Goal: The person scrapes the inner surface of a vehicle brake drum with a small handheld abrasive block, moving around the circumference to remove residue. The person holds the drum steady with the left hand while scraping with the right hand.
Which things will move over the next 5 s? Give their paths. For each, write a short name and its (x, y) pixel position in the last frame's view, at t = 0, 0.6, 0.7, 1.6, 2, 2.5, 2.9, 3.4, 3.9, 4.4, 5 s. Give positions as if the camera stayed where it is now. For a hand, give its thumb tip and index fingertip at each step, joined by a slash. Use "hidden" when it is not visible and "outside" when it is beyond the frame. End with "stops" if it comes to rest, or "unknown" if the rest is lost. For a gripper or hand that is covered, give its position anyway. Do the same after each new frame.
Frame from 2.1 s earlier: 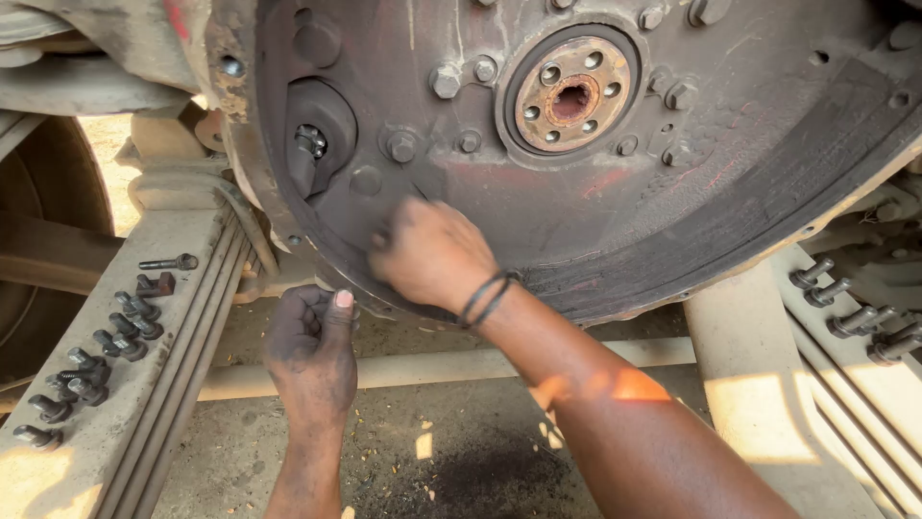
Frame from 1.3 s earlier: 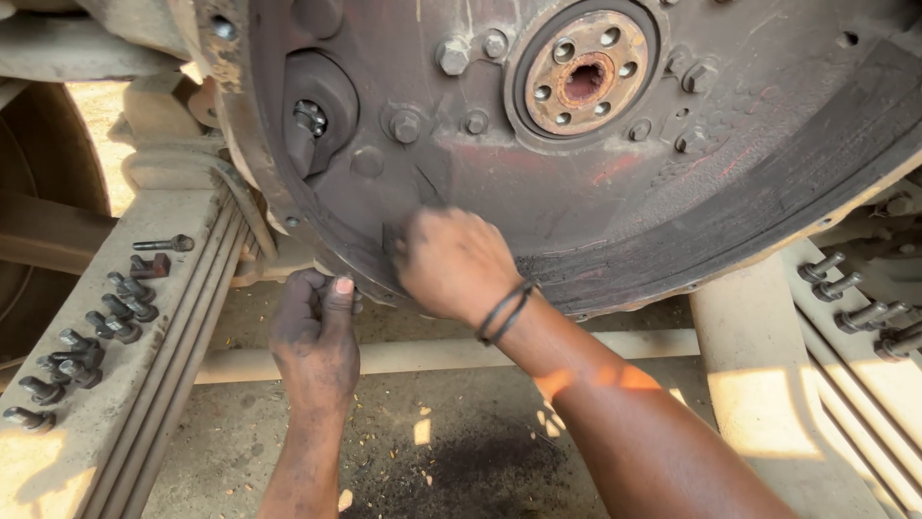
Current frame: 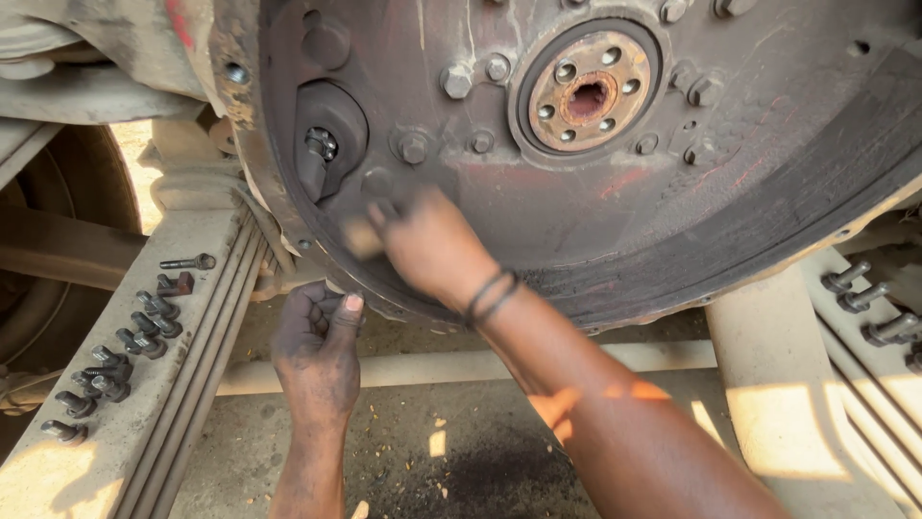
small flat tan abrasive block: (363, 236) (355, 206) (383, 229) (381, 202) (396, 209) (406, 221) (425, 267) (415, 267) (428, 252) (424, 279) (421, 260)
right hand: (379, 210)/(392, 223) (372, 184)/(368, 202) (395, 210)/(409, 220) (427, 237)/(404, 209) (441, 240)/(425, 215) (447, 245)/(422, 223) (434, 264)/(439, 262) (431, 262)/(434, 253) (448, 267)/(434, 251) (445, 276)/(435, 265) (442, 269)/(435, 262)

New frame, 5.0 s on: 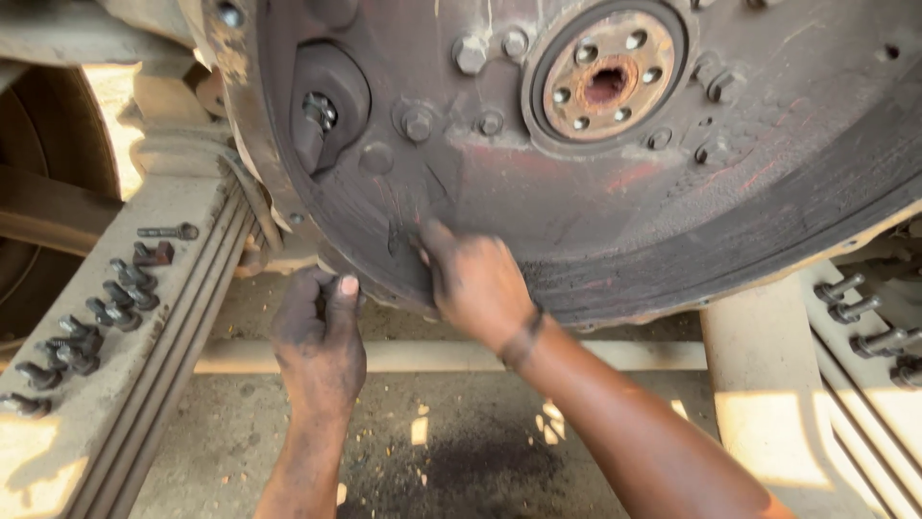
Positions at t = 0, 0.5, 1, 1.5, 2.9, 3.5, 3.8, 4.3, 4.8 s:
small flat tan abrasive block: (418, 247) (405, 223) (395, 228) (399, 247) (403, 280) (409, 272) (394, 260) (537, 253) (552, 274)
left hand: (348, 279)/(348, 284) (349, 278)/(353, 284) (350, 280)/(356, 289) (353, 277)/(358, 294) (352, 278)/(357, 290) (352, 278)/(356, 287) (350, 278)/(355, 285) (355, 278)/(356, 296) (355, 278)/(351, 308)
right hand: (439, 257)/(433, 250) (442, 242)/(426, 233) (425, 235)/(400, 223) (417, 246)/(395, 237) (418, 270)/(415, 268) (420, 268)/(421, 272) (404, 253)/(415, 263) (536, 247)/(545, 247) (557, 256)/(575, 266)

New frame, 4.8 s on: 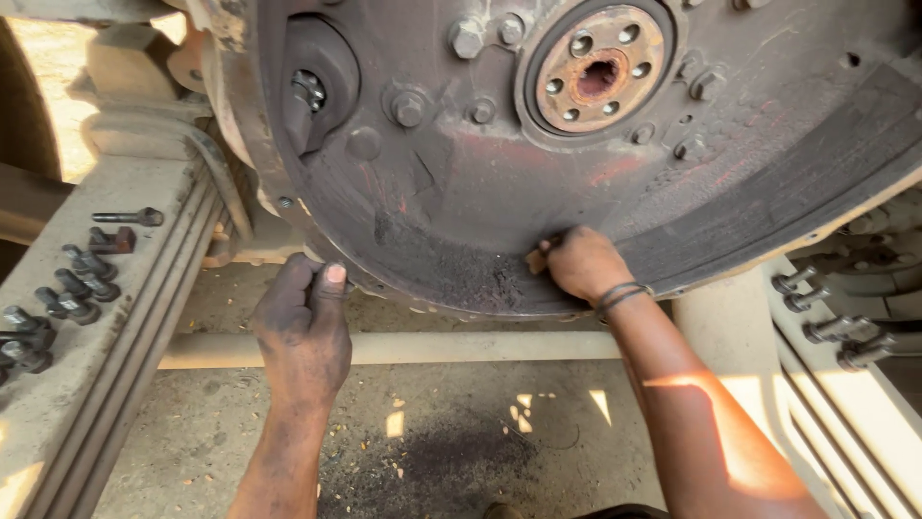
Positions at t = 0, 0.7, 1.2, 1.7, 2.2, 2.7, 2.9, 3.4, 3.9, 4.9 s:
small flat tan abrasive block: (537, 261) (500, 254) (479, 257) (450, 240) (455, 239) (427, 213) (438, 225) (436, 225) (443, 243) (418, 237)
right hand: (543, 242)/(559, 253) (505, 235)/(518, 247) (478, 244)/(493, 250) (457, 240)/(451, 236) (471, 241)/(460, 240) (438, 219)/(426, 223) (438, 219)/(442, 229) (449, 223)/(453, 225) (445, 238)/(449, 234) (424, 231)/(429, 226)

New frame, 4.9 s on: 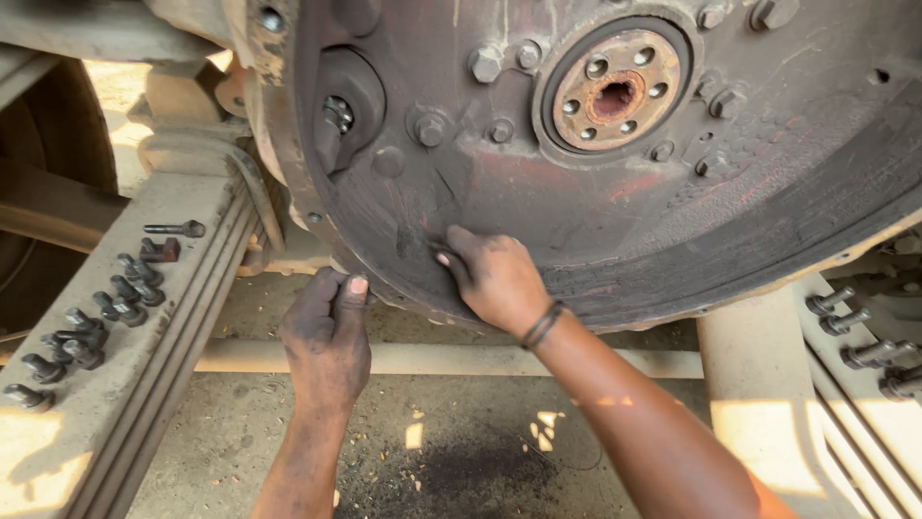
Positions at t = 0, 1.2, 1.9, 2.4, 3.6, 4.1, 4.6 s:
small flat tan abrasive block: (439, 251) (525, 278) (533, 261) (558, 271) (511, 280) (530, 278) (492, 284)
right hand: (446, 245)/(451, 240) (529, 279)/(531, 282) (532, 253)/(544, 263) (552, 261)/(570, 269) (519, 274)/(532, 282) (539, 255)/(557, 269) (493, 269)/(520, 294)

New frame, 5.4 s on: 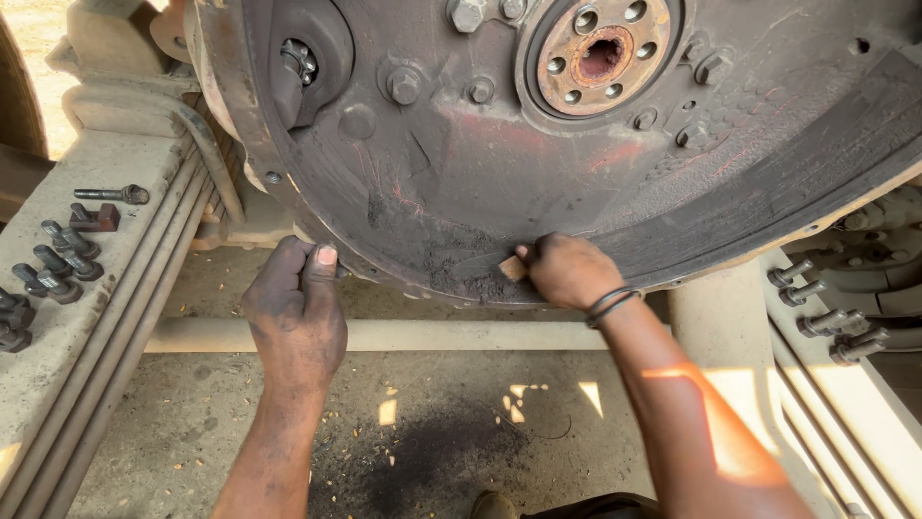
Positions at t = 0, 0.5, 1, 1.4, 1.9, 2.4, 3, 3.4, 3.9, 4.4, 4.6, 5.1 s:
small flat tan abrasive block: (514, 267) (556, 258) (507, 273) (576, 283) (517, 273) (503, 275) (548, 269) (524, 273) (494, 271) (556, 274) (544, 270) (559, 273)
right hand: (521, 246)/(544, 265) (548, 240)/(573, 261) (504, 253)/(524, 278) (579, 257)/(601, 284) (525, 251)/(544, 278) (508, 257)/(532, 277) (535, 248)/(558, 270) (526, 252)/(560, 279) (498, 247)/(516, 263) (541, 269)/(552, 261) (544, 264)/(561, 263) (553, 265)/(563, 260)

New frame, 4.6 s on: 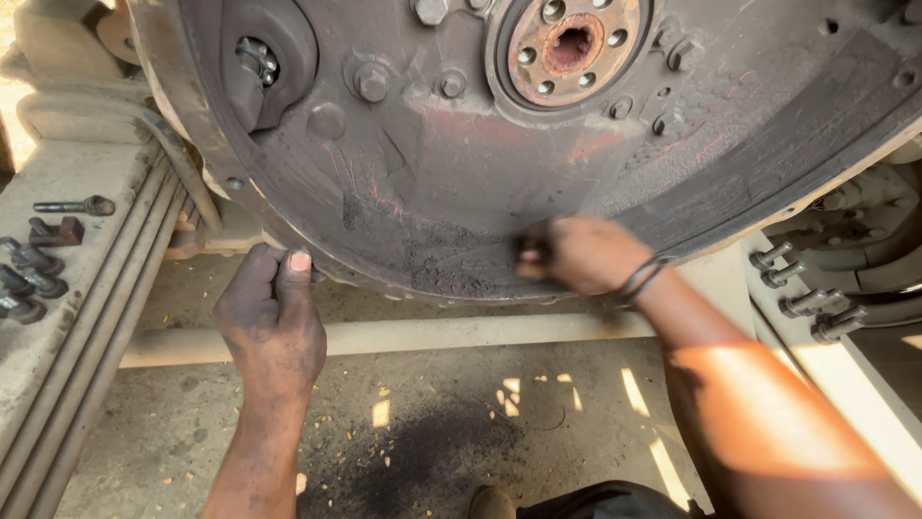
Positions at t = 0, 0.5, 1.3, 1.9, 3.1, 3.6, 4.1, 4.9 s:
small flat tan abrasive block: (530, 265) (545, 268) (509, 276) (499, 302) (563, 261) (538, 251) (511, 240) (457, 232)
right hand: (530, 259)/(546, 258) (539, 260)/(548, 255) (503, 265)/(510, 268) (503, 303)/(509, 299) (556, 247)/(586, 267) (597, 219)/(603, 229) (501, 218)/(507, 226) (456, 211)/(463, 221)

